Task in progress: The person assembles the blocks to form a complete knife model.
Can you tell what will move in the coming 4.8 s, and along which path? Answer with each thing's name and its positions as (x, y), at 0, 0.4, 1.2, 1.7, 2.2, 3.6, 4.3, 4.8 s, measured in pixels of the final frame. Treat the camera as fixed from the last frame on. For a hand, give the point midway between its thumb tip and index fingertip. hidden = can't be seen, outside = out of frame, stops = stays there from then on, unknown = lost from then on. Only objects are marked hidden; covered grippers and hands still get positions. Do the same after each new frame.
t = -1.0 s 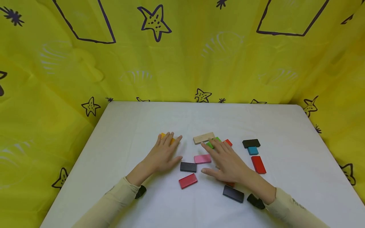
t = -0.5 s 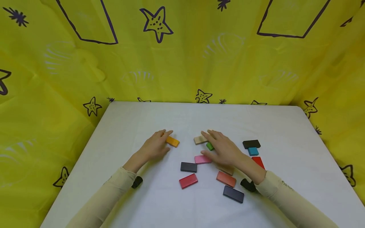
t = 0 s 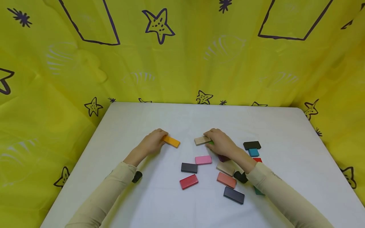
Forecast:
long yellow-orange block: (171, 141) (172, 139) (175, 129) stops
long natural wood block: (204, 139) (204, 139) (204, 139) (202, 136) (196, 130) stops
left hand: (169, 139) (169, 138) (172, 130) stops
right hand: (208, 140) (209, 139) (210, 140) (208, 138) (201, 131) (200, 128) (216, 137) (224, 140)

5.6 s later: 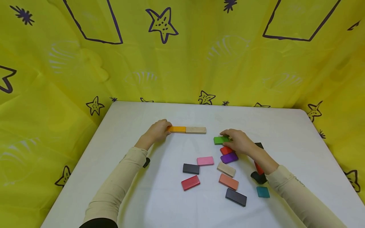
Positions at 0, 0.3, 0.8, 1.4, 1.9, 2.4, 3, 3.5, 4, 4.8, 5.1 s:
green block: (222, 140) (222, 140) (221, 140) (216, 133) (214, 131) stops
right hand: (224, 140) (224, 140) (224, 141) (219, 133) (217, 131) (216, 131) (224, 130) (228, 139) (235, 150) stops

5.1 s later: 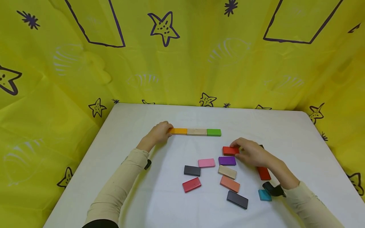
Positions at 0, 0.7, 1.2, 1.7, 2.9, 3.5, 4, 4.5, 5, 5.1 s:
red-orange block: (231, 151) (230, 138) (229, 132) stops
right hand: (236, 152) (236, 139) (234, 133) (232, 133) (239, 135) (254, 142) (261, 148) stops

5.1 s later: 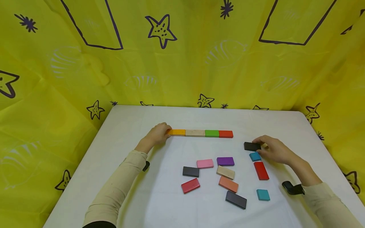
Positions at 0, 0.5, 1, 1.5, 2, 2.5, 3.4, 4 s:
black-brown block: (253, 146) (247, 140) (243, 135) (240, 134) stops
right hand: (258, 148) (252, 141) (248, 136) (245, 135) (244, 135) (245, 136) (230, 151) (216, 163)

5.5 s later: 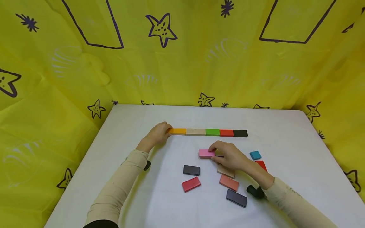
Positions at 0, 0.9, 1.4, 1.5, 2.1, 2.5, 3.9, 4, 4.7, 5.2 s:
pink block: (206, 153) (205, 141) (205, 140) stops
right hand: (213, 156) (211, 143) (210, 142) (210, 142) (209, 142) (209, 140) (226, 154) (228, 156) (231, 162) (229, 159)

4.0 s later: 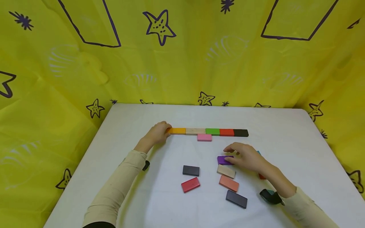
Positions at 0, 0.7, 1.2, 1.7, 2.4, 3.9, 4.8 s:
purple block: (226, 160) (225, 160) (224, 157) (222, 147) (221, 140) (218, 138) (218, 138)
right hand: (228, 157) (231, 162) (229, 159) (228, 149) (226, 142) stops

